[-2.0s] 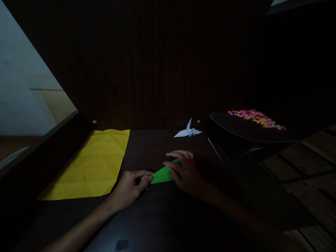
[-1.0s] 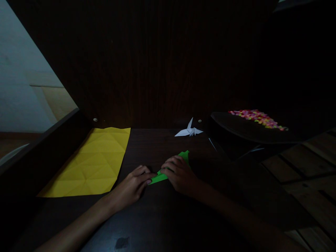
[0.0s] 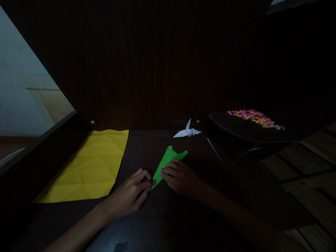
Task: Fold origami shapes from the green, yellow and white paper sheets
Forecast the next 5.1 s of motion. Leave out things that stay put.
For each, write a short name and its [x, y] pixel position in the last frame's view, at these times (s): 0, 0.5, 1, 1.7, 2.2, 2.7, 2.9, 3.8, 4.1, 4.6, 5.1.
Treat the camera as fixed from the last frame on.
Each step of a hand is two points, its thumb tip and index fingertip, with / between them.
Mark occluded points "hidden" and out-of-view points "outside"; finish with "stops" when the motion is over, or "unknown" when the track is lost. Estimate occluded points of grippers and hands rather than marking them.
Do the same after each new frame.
green paper airplane: [166, 164] [159, 166] [159, 166] [159, 166] [159, 166] [159, 165] [159, 165] [160, 165] [160, 165] [160, 166] [159, 174]
left hand: [149, 188]/[155, 192] [154, 196]/[160, 191] [156, 199]/[163, 192] [156, 199]/[163, 192] [155, 200]/[165, 191] [153, 206]/[163, 197] [154, 205]/[163, 198] [146, 176]/[146, 165] [146, 176]/[146, 171] [145, 175]/[145, 171] [147, 179]/[149, 174]
right hand: [165, 181]/[159, 178] [164, 175]/[157, 168] [164, 175]/[158, 165] [162, 164]/[159, 154] [162, 163]/[159, 149] [159, 172]/[160, 149] [159, 171]/[160, 149] [167, 171]/[161, 167] [166, 171]/[161, 164] [166, 172]/[163, 169] [163, 179]/[157, 168]

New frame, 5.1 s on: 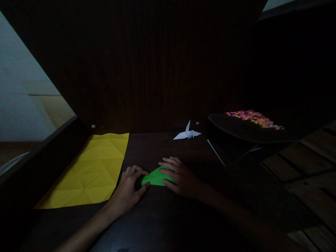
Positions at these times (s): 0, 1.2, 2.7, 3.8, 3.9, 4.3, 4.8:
left hand: [147, 182]/[150, 177] [147, 181]/[144, 182] [148, 189]/[157, 187] [152, 204]/[166, 186] [152, 206]/[166, 187] [153, 208]/[165, 186] [153, 209]/[162, 179]
right hand: [164, 182]/[158, 171] [164, 177]/[163, 179] [164, 180]/[160, 175] [166, 183]/[162, 177] [166, 184]/[162, 177] [166, 185]/[159, 178] [166, 184]/[159, 176]

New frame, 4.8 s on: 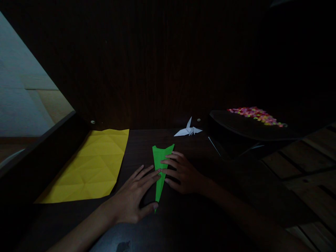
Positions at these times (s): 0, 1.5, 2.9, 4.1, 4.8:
left hand: [154, 205]/[163, 176] [155, 207]/[154, 166] [155, 207]/[163, 197] [155, 208]/[165, 201] [154, 211]/[165, 200]
right hand: [167, 180]/[160, 172] [157, 187]/[152, 172] [158, 187]/[153, 171] [161, 171]/[155, 157] [160, 167]/[154, 153]

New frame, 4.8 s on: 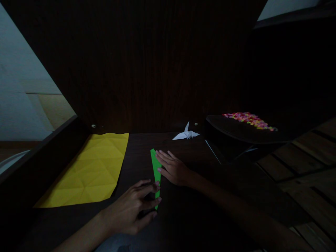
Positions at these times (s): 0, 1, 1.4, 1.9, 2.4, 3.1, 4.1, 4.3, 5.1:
green paper airplane: [156, 171] [156, 171] [157, 171] [157, 171] [157, 171] [157, 172] [156, 167] [156, 165] [157, 161]
left hand: [154, 214]/[165, 203] [157, 203]/[168, 192] [156, 203]/[165, 197] [153, 213]/[166, 196] [156, 209]/[166, 199] [155, 206]/[164, 201] [145, 178]/[151, 167] [145, 178]/[149, 168] [144, 180]/[145, 184]
right hand: [159, 170]/[154, 156] [157, 172]/[153, 154] [156, 177]/[154, 154] [157, 170]/[153, 154] [158, 163]/[155, 151] [158, 169]/[151, 159] [166, 163]/[161, 159] [168, 165]/[161, 157] [174, 160]/[171, 153]

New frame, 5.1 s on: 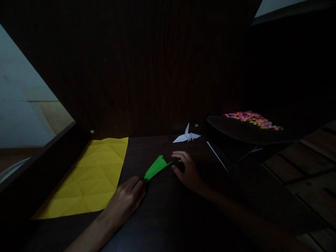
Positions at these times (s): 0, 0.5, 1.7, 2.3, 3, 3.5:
green paper airplane: [157, 167] [151, 167] [144, 176] [126, 166] [124, 171] [124, 171]
left hand: [144, 187]/[145, 191] [145, 181]/[141, 184] [149, 182]/[149, 182] [138, 171]/[136, 174] [135, 169]/[129, 162] [134, 170]/[128, 164]
right hand: [175, 165]/[171, 157] [168, 172]/[167, 162] [156, 193]/[161, 193] [157, 186]/[155, 181] [161, 183]/[158, 181] [163, 184]/[161, 184]

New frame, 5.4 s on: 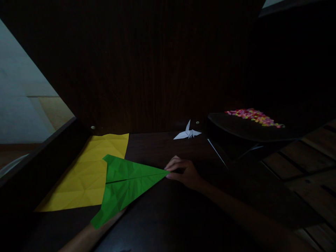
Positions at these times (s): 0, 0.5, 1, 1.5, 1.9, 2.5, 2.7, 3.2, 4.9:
green paper airplane: [128, 182] [128, 181] [134, 170] [137, 165] [138, 162] [138, 159] [138, 159] [141, 159] [151, 136]
right hand: [166, 177]/[166, 175] [169, 173]/[168, 169] [171, 166]/[171, 165] [175, 161]/[175, 161] [177, 157]/[176, 159] [177, 157]/[175, 158] [177, 156]/[176, 158] [179, 153]/[179, 154] [176, 162]/[174, 164]

